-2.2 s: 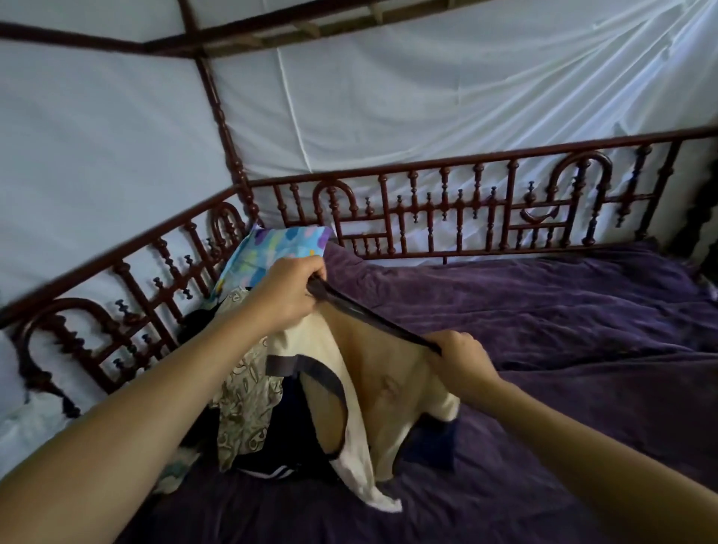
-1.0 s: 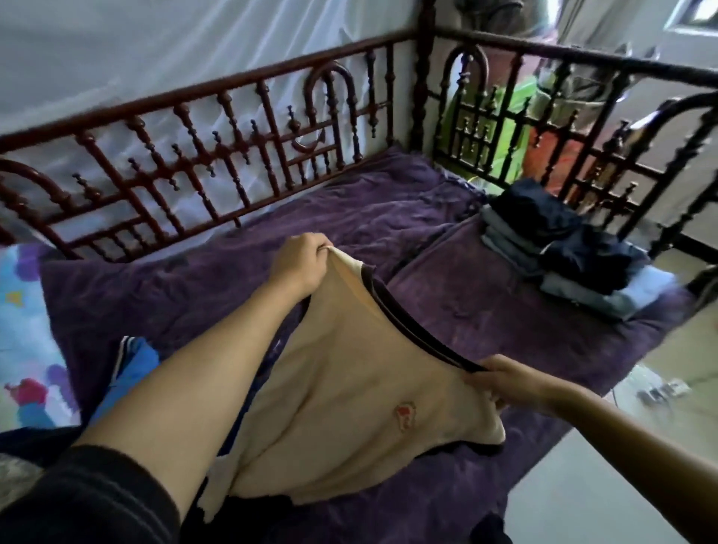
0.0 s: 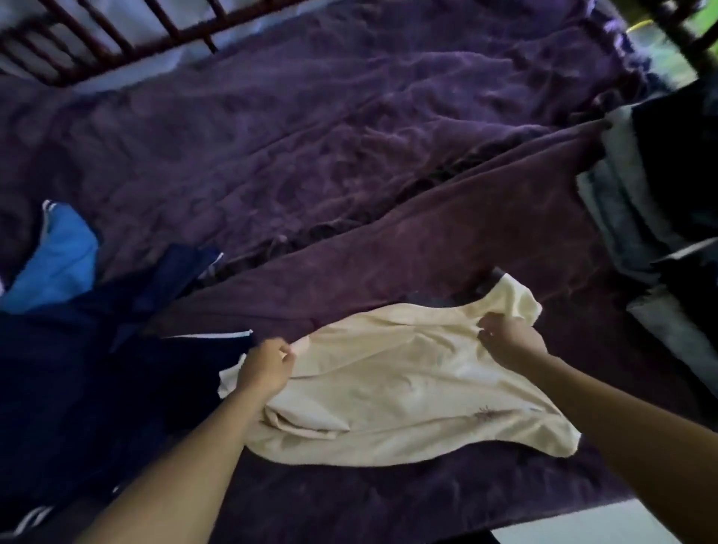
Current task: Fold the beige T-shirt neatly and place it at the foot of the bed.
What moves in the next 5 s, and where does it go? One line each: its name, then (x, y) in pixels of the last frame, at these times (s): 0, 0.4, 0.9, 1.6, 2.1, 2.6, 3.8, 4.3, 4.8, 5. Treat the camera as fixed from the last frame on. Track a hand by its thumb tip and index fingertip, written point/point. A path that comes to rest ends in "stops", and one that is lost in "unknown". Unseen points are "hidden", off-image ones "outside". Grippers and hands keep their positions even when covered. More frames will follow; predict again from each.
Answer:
beige sleeveless T-shirt: (398, 384) (387, 391) (352, 345) (346, 338) (355, 339) (351, 398) (347, 410) (352, 341) (363, 338) (357, 335)
left hand: (292, 354)/(292, 358) (254, 366)/(248, 378) (218, 273)/(217, 273) (248, 381)/(235, 381) (241, 450)/(233, 467) outside/(215, 532) outside/(226, 538) (213, 317)/(211, 309) (304, 350)/(296, 320) (345, 346)/(347, 325)
right hand: (483, 334)/(478, 329) (384, 318)/(410, 320) (395, 225)/(405, 223) (363, 325)/(361, 317) (414, 437)/(401, 422) (448, 504)/(436, 498) (467, 477)/(460, 465) (421, 277)/(424, 266) (443, 295)/(444, 275) (498, 283)/(517, 267)

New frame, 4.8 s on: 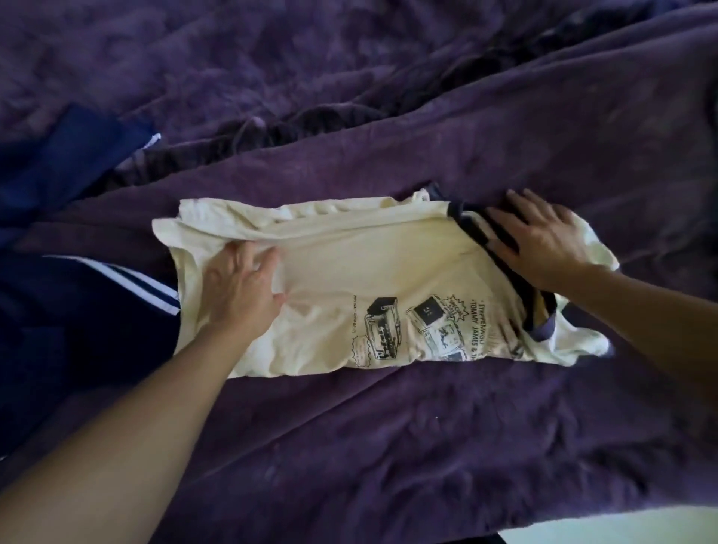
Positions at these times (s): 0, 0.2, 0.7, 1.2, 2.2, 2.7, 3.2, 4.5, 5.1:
beige sleeveless T-shirt: (370, 286) (366, 282) (358, 288) (420, 235) (407, 287) (332, 286) (338, 282) (257, 298) (249, 337)
left hand: (283, 294)/(275, 250) (348, 297)/(352, 267) (421, 330)/(430, 302) (586, 248)/(585, 251) (302, 289)/(306, 272) (307, 352)/(313, 323) (378, 359)/(396, 327) (200, 384)/(203, 350) (231, 300)/(221, 275)
right hand: (493, 239)/(495, 211) (586, 230)/(614, 211) (589, 310)/(617, 288) (636, 310)/(638, 316) (604, 265)/(625, 261) (412, 253)/(403, 242) (464, 257)/(476, 255) (283, 232)/(293, 196) (318, 321)/(338, 304)

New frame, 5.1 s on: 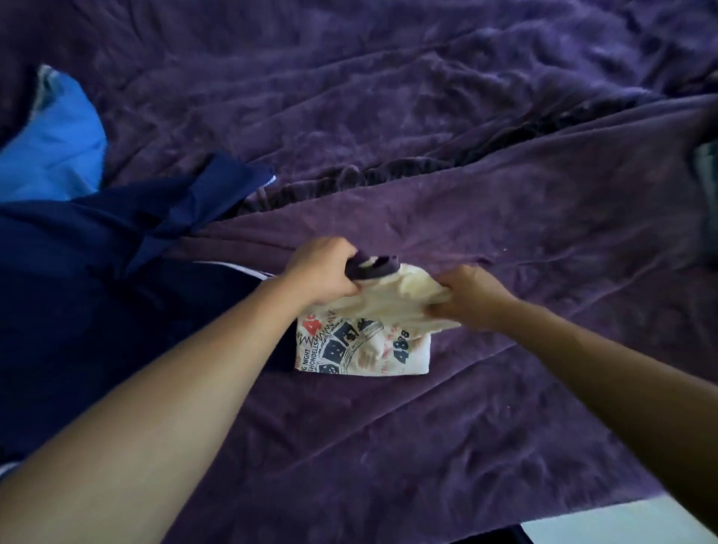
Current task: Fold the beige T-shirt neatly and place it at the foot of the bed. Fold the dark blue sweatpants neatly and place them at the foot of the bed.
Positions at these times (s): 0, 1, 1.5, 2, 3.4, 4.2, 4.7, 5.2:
beige sleeveless T-shirt: (370, 320) hidden outside outside hidden hidden hidden hidden
dark blue sweatpants with white stripes: (101, 292) (101, 292) (101, 292) (101, 292) (101, 292) (101, 292) (101, 292) (74, 315)
left hand: (363, 288)/(354, 269) outside outside outside outside outside outside outside
right hand: (425, 308)/(437, 296) outside outside outside outside (149, 524)/(162, 487) (124, 408)/(138, 383) (135, 386)/(149, 368)

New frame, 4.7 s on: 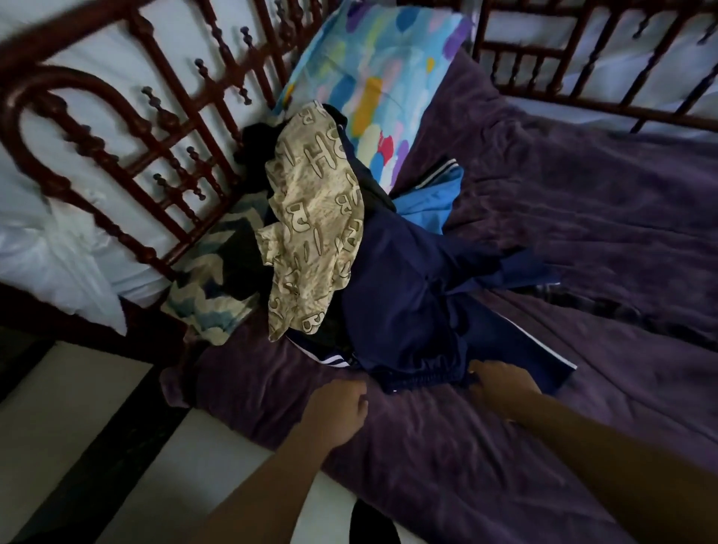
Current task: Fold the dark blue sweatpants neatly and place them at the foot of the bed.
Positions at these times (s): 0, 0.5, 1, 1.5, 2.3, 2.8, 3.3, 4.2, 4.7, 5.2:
dark blue sweatpants with white stripes: (421, 303) (423, 305) (415, 286) (456, 261) outside (537, 309) outside (689, 487) (559, 411) (554, 447)
left hand: (366, 395)/(364, 389) (337, 371)/(338, 370) (362, 303)/(373, 287) outside unknown
right hand: (466, 379)/(465, 368) (429, 364)/(434, 357) (429, 274)/(419, 280) (542, 71)/outside unknown

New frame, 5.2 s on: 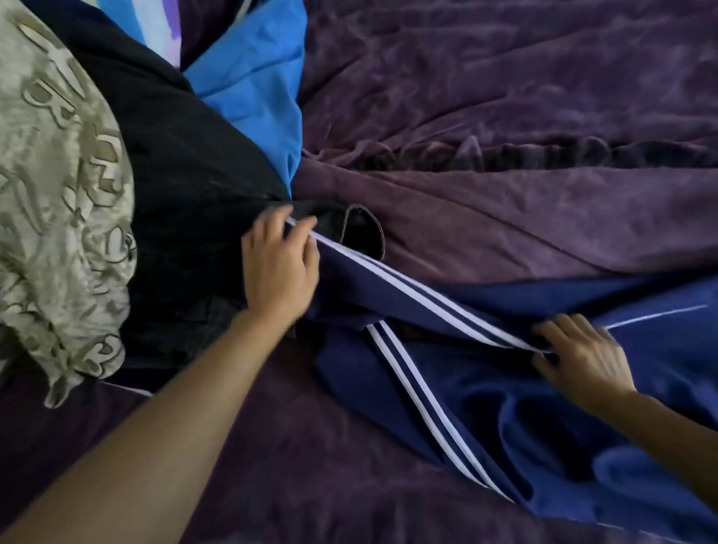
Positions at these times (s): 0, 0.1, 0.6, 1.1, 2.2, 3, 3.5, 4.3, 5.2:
dark blue sweatpants with white stripes: (527, 387) (530, 391) (538, 403) (557, 334) (575, 367) (575, 367) (632, 388) (644, 312) (634, 288)
left hand: (310, 241)/(309, 221) (332, 260)/(326, 223) (321, 300)/(290, 281) (276, 205)/(271, 186) (265, 414)/(267, 361) (574, 543)/(575, 523) (605, 541)/outside (626, 237)/(603, 239) (517, 304)/(501, 284)
right hand: (541, 361)/(544, 336) (521, 351)/(526, 317) (536, 363)/(531, 338) (519, 203)/(530, 165) (456, 404)/(460, 367) outside outside outside outside

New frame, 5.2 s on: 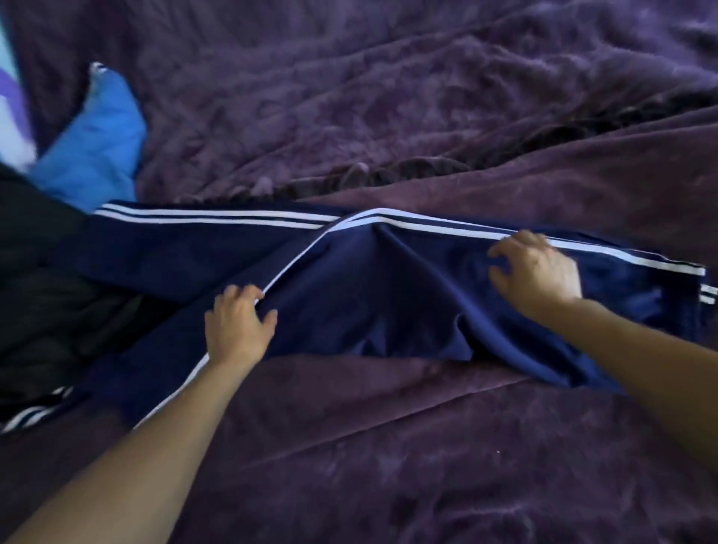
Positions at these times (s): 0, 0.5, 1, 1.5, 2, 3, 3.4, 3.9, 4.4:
dark blue sweatpants with white stripes: (376, 286) (278, 286) (245, 274) (268, 272) (271, 269) (404, 292) (418, 298) (353, 284) (348, 283)
left hand: (273, 314)/(259, 299) (141, 445)/(146, 410) (38, 227)/(45, 242) (102, 221)/(93, 219) (99, 183)/(83, 150) (470, 337)/(474, 301) (467, 347)/(466, 309) (305, 344)/(301, 328) (357, 332)/(360, 299)
right hand: (496, 272)/(494, 256) (310, 280)/(299, 249) (299, 220)/(313, 216) (288, 229)/(303, 206) (237, 287)/(250, 249) (635, 317)/(681, 292) (669, 299)/(691, 295) (372, 287)/(400, 252) (473, 273)/(506, 251)

